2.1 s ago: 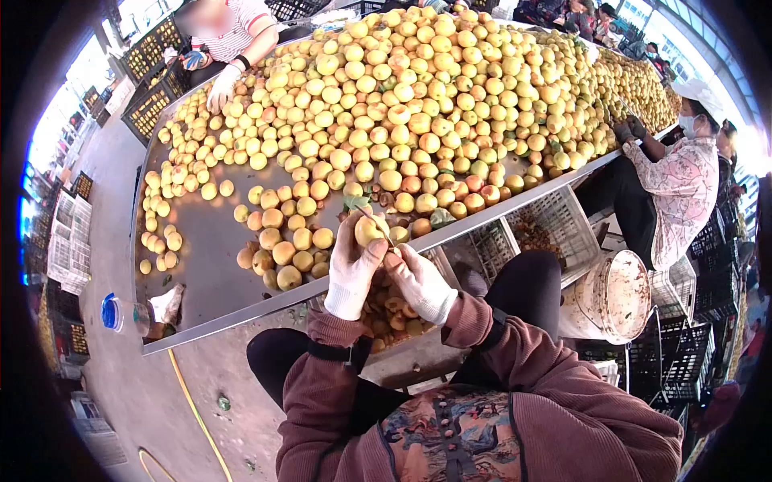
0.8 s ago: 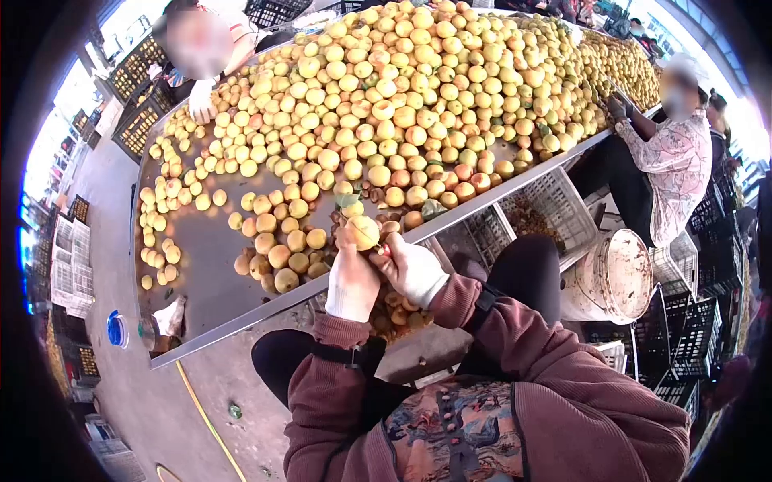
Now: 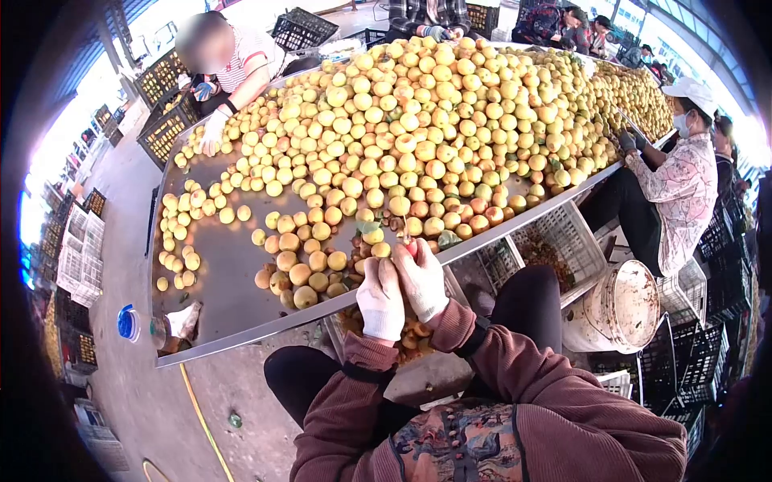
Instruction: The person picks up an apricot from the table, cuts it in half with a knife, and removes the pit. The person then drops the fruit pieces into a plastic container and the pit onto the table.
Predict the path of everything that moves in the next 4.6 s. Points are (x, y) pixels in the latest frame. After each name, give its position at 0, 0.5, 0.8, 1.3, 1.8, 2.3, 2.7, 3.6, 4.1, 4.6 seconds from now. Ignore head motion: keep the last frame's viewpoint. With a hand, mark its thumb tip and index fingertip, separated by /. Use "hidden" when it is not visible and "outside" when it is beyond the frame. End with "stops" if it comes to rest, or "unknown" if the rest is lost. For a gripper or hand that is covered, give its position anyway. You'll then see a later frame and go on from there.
curved knife with red handle: (407, 237) (442, 241) (460, 223) (436, 255) (441, 235) (441, 219) (376, 282) (395, 247) (402, 257) (403, 262)
yellow apricot: (384, 257) (387, 283) (392, 289) (395, 288) (394, 287) (393, 280) (380, 273) hidden hidden hidden
left hand: (387, 263)/(387, 262) (374, 266)/(393, 275) (394, 284)/(402, 279) (401, 296)/(378, 264) (383, 283)/(382, 265) (400, 287)/(389, 260) (361, 258)/(378, 255) (370, 263)/(392, 260) (378, 268)/(392, 258) (383, 271)/(390, 260)
right hand: (399, 246)/(404, 256) (429, 253)/(430, 261) (436, 234)/(439, 255) (400, 241)/(407, 261) (406, 231)/(412, 260) (427, 211)/(429, 235) (379, 291)/(383, 270) (391, 277)/(389, 250) (405, 273)/(403, 280) (397, 281)/(403, 278)

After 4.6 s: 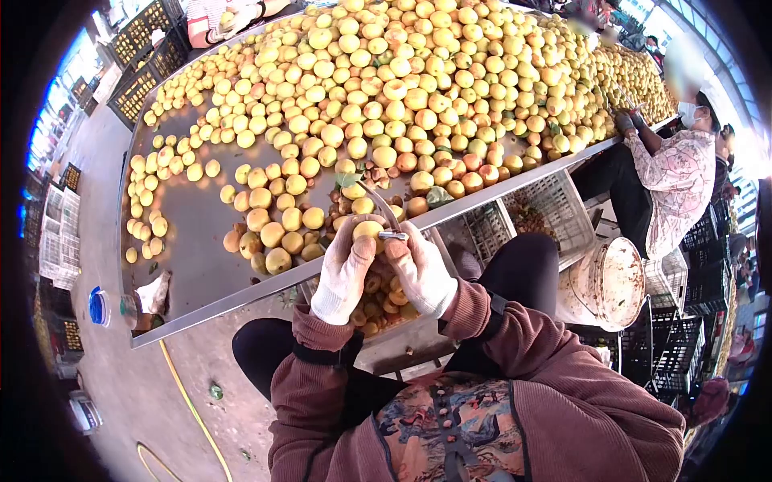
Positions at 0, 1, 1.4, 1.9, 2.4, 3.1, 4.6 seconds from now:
curved knife with red handle: (392, 224) (364, 235) (358, 234) (371, 229) (366, 241) (382, 205) (376, 184)
yellow apricot: (368, 235) (351, 222) (342, 216) (346, 208) (352, 226) (373, 218) (360, 218)
left hand: (370, 237)/(377, 222) (333, 224)/(353, 203) (334, 214)/(345, 195) (358, 212)/(348, 195) (325, 218)/(368, 222) (365, 228)/(369, 218) (357, 245)/(352, 218)
right hand: (385, 247)/(391, 243) (363, 254)/(374, 248) (361, 252)/(377, 240) (366, 246)/(381, 237) (366, 252)/(383, 228) (373, 221)/(383, 227) (367, 191)/(379, 201)

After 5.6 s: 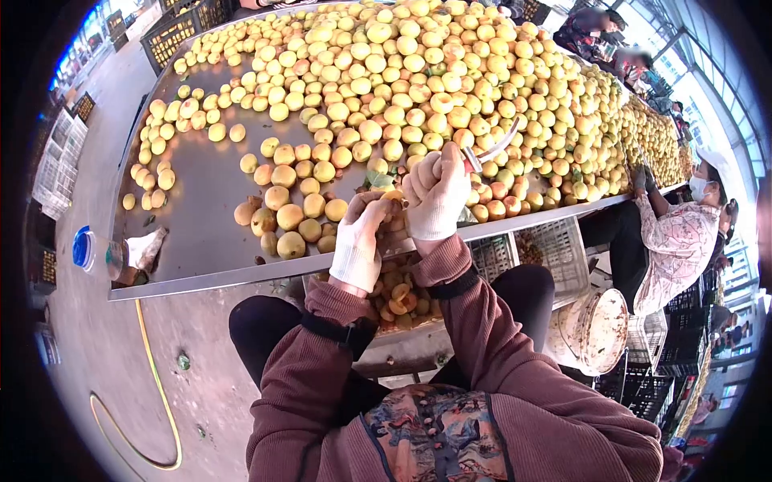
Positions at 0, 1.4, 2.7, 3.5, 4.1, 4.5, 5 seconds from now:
curved knife with red handle: (480, 158) (414, 164) (413, 214) (540, 263) (626, 337) (609, 349) (637, 323)
yellow apricot with a blemish: hidden (363, 180) (377, 209) (544, 246) (643, 336) (640, 333) (635, 303)
left hand: (385, 209)/(391, 202) (364, 190)/(359, 177) (391, 227)/(383, 205) (541, 242)/(541, 231) (650, 336)/(636, 337) (645, 333)/(638, 330) (635, 297)/(635, 300)
right hand: (450, 146)/(441, 178) (397, 188)/(398, 190) (415, 235)/(405, 242) (535, 285)/(544, 282) (619, 346)/(621, 350) (608, 350)/(594, 354) (633, 334)/(623, 340)

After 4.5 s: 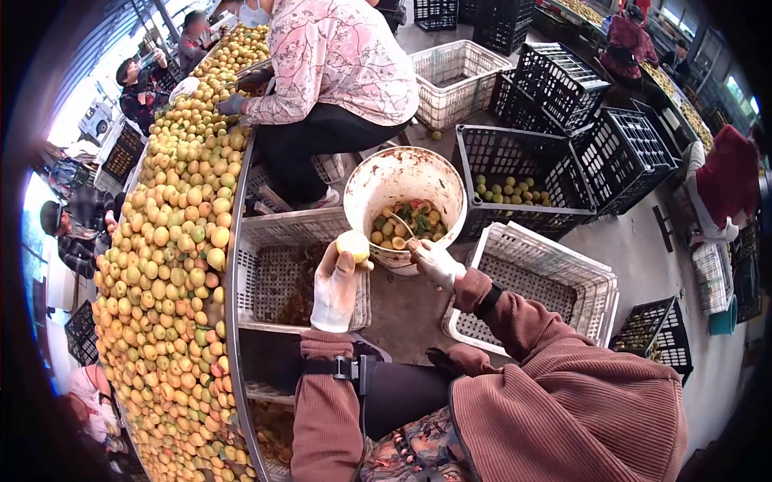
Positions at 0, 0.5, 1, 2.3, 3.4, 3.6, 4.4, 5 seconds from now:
curved knife with red handle: (408, 233) (317, 284) (235, 430) outside outside (237, 481) outside outside
yellow apricot with a blemish: (352, 247) (288, 281) (222, 436) outside stops
left hand: (344, 253)/(356, 234) (272, 298)/(288, 274) (217, 455)/(217, 424) outside outside outside outside outside
right hand: (406, 242)/(409, 258) (328, 304)/(341, 311) (254, 446)/(265, 437) outside outside outside outside/(251, 474) outside

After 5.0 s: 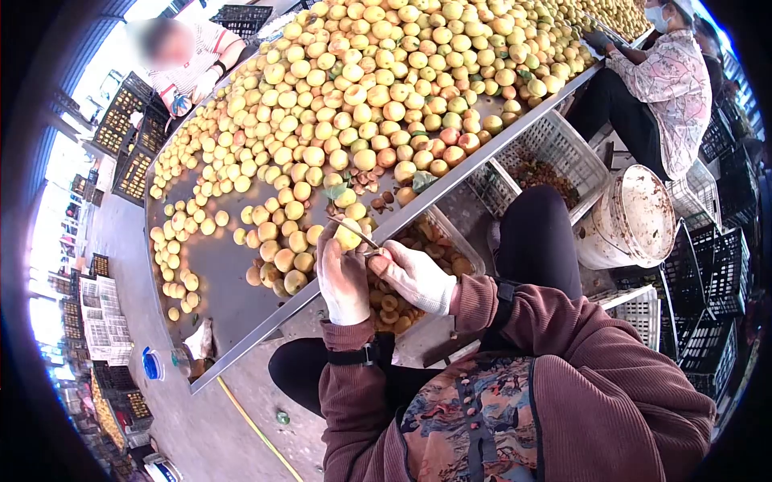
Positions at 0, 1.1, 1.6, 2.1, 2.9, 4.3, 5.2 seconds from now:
curved knife with red handle: (365, 241) (371, 251) (372, 264) (374, 220) (356, 250) (375, 206) (373, 222)
yellow apricot with a blemish: (347, 235) (360, 240) (365, 250) (374, 245) (373, 265) (362, 248) (367, 247)
left hand: (346, 242)/(345, 226) (330, 239)/(364, 224) (337, 254)/(368, 236) (372, 254)/(360, 232) (386, 265)/(378, 251) (363, 246)/(362, 240) (358, 243)/(368, 243)
right hand: (374, 263)/(382, 260) (371, 271)/(378, 254) (377, 286)/(367, 262) (375, 249)/(391, 237) (369, 259)/(374, 252) (370, 230)/(374, 229) (374, 241)/(376, 233)

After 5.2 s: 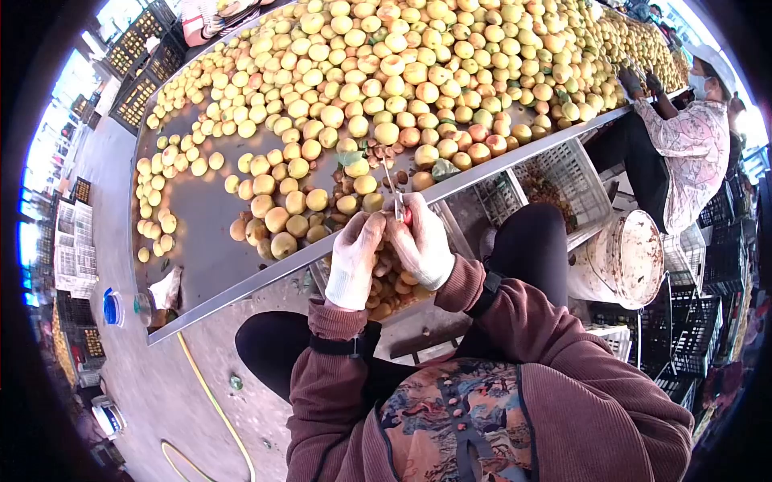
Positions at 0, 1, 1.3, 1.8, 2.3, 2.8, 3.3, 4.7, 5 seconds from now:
curved knife with red handle: (396, 200) (415, 181) (411, 177) (390, 192) (391, 193) (382, 215) (422, 186) (380, 201) (382, 198)
yellow apricot with a blemish: (382, 225) (391, 223) (384, 217) (361, 218) (340, 220) (380, 264) hidden hidden hidden
greenish-yellow apricot: hidden hidden hidden hidden hidden hidden hidden (368, 214) (357, 197)
left hand: (375, 219)/(382, 221) (406, 225)/(390, 220) (393, 219)/(386, 211) (361, 209)/(364, 208) (333, 195)/(337, 183) (403, 260)/(373, 228) (353, 213)/(342, 193) (374, 220)/(370, 204) (368, 205)/(357, 189)
right hand: (392, 221)/(395, 212) (402, 189)/(397, 198) (397, 191)/(394, 199) (374, 210)/(374, 209) (376, 211)/(380, 213) (381, 233)/(393, 223) (414, 202)/(421, 210) (381, 223)/(383, 223) (379, 219)/(393, 214)

